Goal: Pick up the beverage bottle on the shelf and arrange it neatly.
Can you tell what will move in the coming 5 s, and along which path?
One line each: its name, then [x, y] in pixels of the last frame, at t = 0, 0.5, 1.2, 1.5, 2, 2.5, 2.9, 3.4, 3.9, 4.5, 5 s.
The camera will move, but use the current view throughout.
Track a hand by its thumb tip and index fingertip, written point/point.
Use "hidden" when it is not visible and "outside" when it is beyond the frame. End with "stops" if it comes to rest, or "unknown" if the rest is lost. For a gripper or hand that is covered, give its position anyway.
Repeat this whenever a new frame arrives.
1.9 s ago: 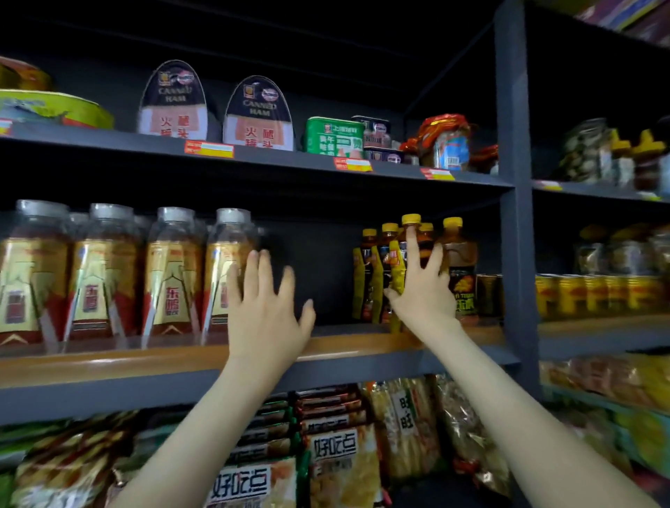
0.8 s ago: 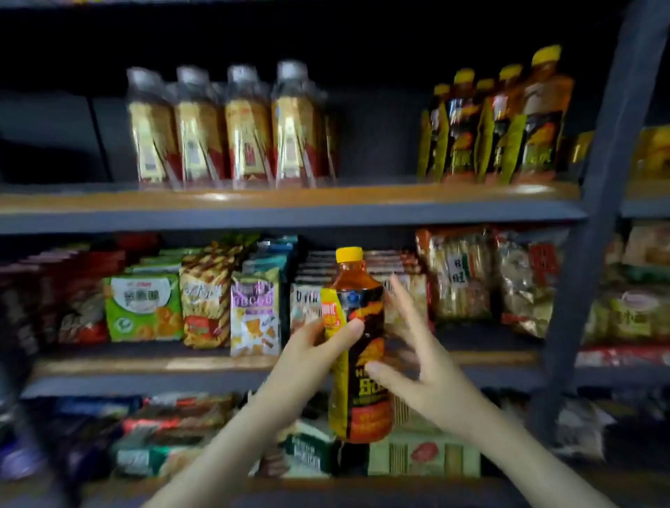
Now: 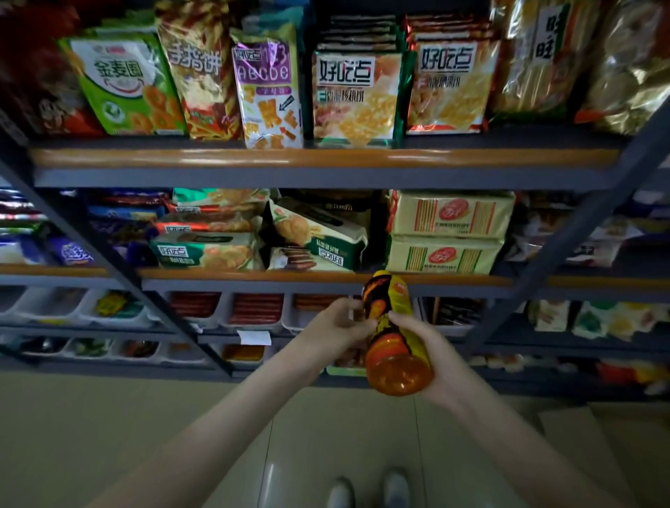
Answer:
yellow-capped Hi-Tiger drink bottle: [394, 333] [379, 327] [502, 94] hidden outside outside outside outside outside stops
left hand: [376, 318]/[368, 309] [387, 322]/[381, 311] [384, 114]/[404, 63] outside outside outside outside outside outside outside outside
right hand: [383, 321]/[374, 314] [383, 315]/[383, 293] [463, 148]/[565, 2] unknown

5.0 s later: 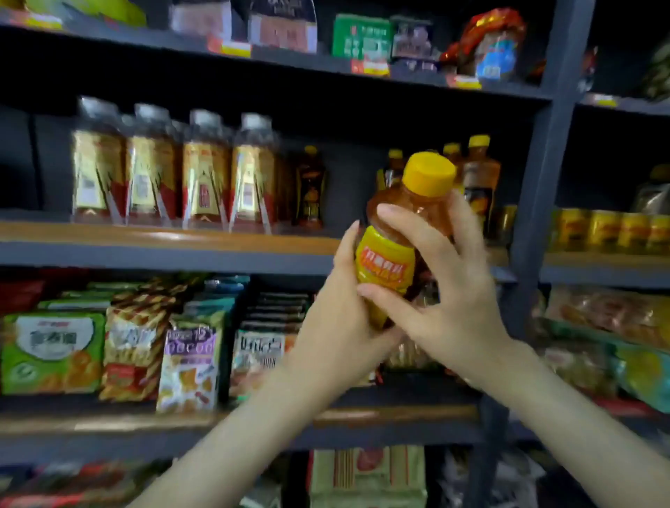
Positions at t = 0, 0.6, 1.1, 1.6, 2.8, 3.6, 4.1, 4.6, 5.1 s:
yellow-capped Hi-Tiger drink bottle: [403, 241] outside outside outside outside [313, 181] [294, 194] [307, 189] [307, 189]
yellow-capped Hi-Tiger drink bottle: [392, 176] [392, 176] [392, 176] [392, 176] [392, 176] [392, 176] [392, 176] [392, 176] [384, 204]
left hand: [424, 319]/[375, 221] outside outside outside outside [271, 193]/[285, 159] [274, 196]/[278, 176] stops
right hand: [363, 278]/[385, 208] outside outside outside outside/[351, 468] [322, 199]/[343, 141] [304, 211]/[320, 151] [362, 207]/[368, 164] [402, 206]/[370, 172]

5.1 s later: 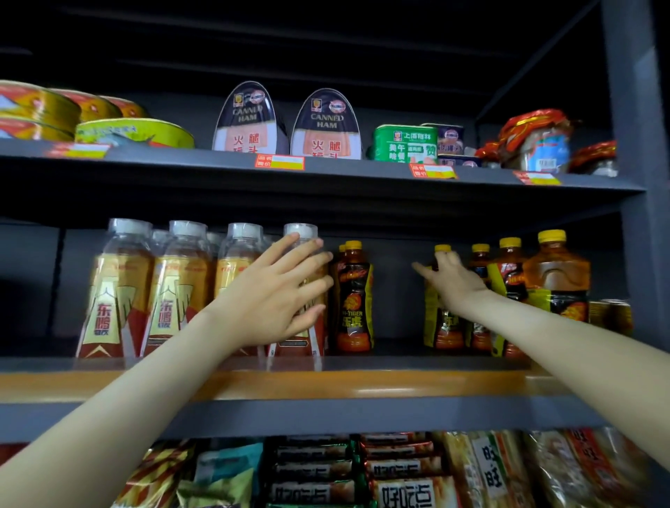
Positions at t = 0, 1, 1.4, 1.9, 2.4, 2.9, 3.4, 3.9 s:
yellow-capped Hi-Tiger drink bottle: [445, 299] [460, 277] hidden hidden hidden hidden hidden hidden
left hand: [320, 300]/[317, 277] [386, 302]/[366, 270] [565, 465]/[488, 391] unknown
right hand: [456, 294]/[413, 258] [474, 286]/[436, 251] [554, 412]/[534, 347] unknown

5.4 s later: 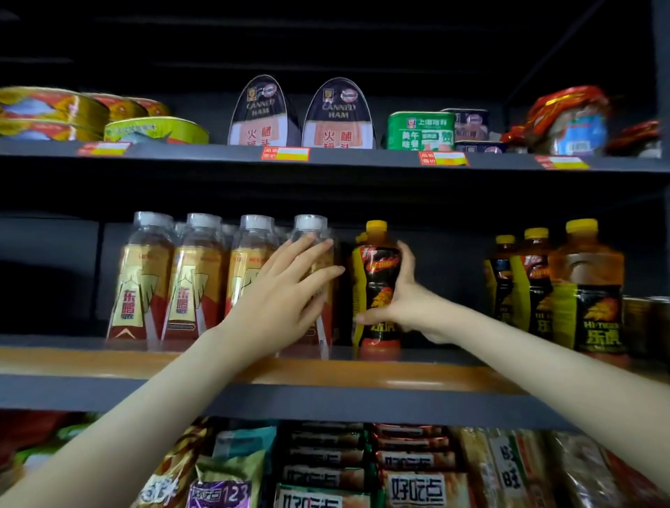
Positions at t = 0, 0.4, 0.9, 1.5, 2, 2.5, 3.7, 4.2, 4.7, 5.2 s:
large yellow-capped Hi-Tiger drink bottle: [586, 293] [586, 293] [586, 293] [564, 286] outside hidden outside outside outside outside
left hand: [325, 293]/[336, 270] [327, 298]/[333, 276] [352, 306]/[335, 270] [371, 318]/[353, 289] outside/[601, 411] outside outside outside outside outside
right hand: [355, 320]/[397, 242] [366, 329]/[393, 243] [462, 275]/[490, 209] [554, 308]/[567, 235] outside unknown

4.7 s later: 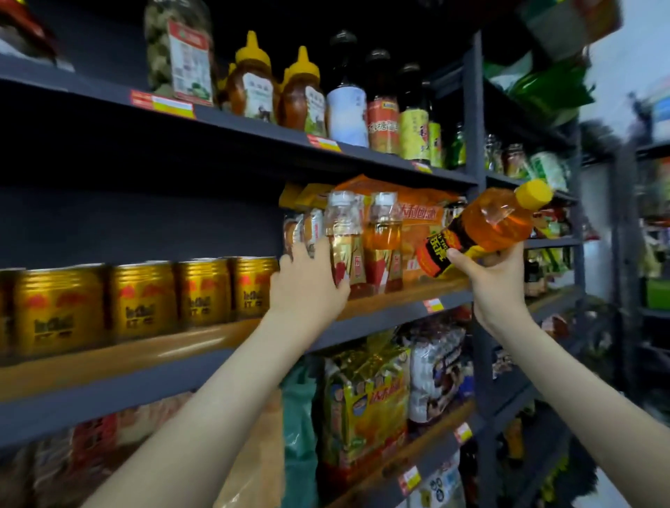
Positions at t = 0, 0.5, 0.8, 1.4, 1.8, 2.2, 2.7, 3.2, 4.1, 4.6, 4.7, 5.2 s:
large yellow-capped Hi-Tiger drink bottle: [482, 230] [441, 234] [431, 235] [422, 239] [444, 235] hidden hidden hidden hidden hidden hidden hidden
left hand: [347, 271]/[322, 232] [375, 262]/[334, 210] [375, 259]/[340, 206] [372, 260]/[344, 209] [351, 256]/[326, 209] [83, 297]/[37, 226] unknown
right hand: [448, 251]/[485, 217] [422, 250]/[453, 217] [412, 247]/[443, 197] [402, 250]/[435, 201] [372, 256]/[381, 211] [119, 290]/[128, 208] unknown

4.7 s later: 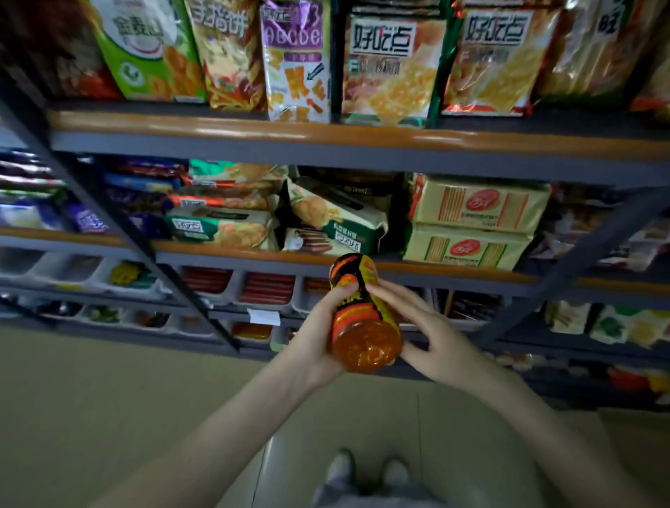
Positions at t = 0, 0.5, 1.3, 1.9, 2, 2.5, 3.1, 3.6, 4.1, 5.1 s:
yellow-capped Hi-Tiger drink bottle: [362, 314] [356, 294] [373, 282] [515, 100] outside hidden outside outside outside hidden
left hand: [364, 287]/[381, 298] [327, 285]/[341, 356] [376, 246]/[375, 270] [462, 134]/[458, 129] [476, 34]/[460, 65] outside outside outside outside unknown
right hand: [380, 336]/[363, 281] [337, 320]/[355, 269] [384, 300]/[372, 241] [531, 115]/[517, 103] outside/[631, 6] unknown

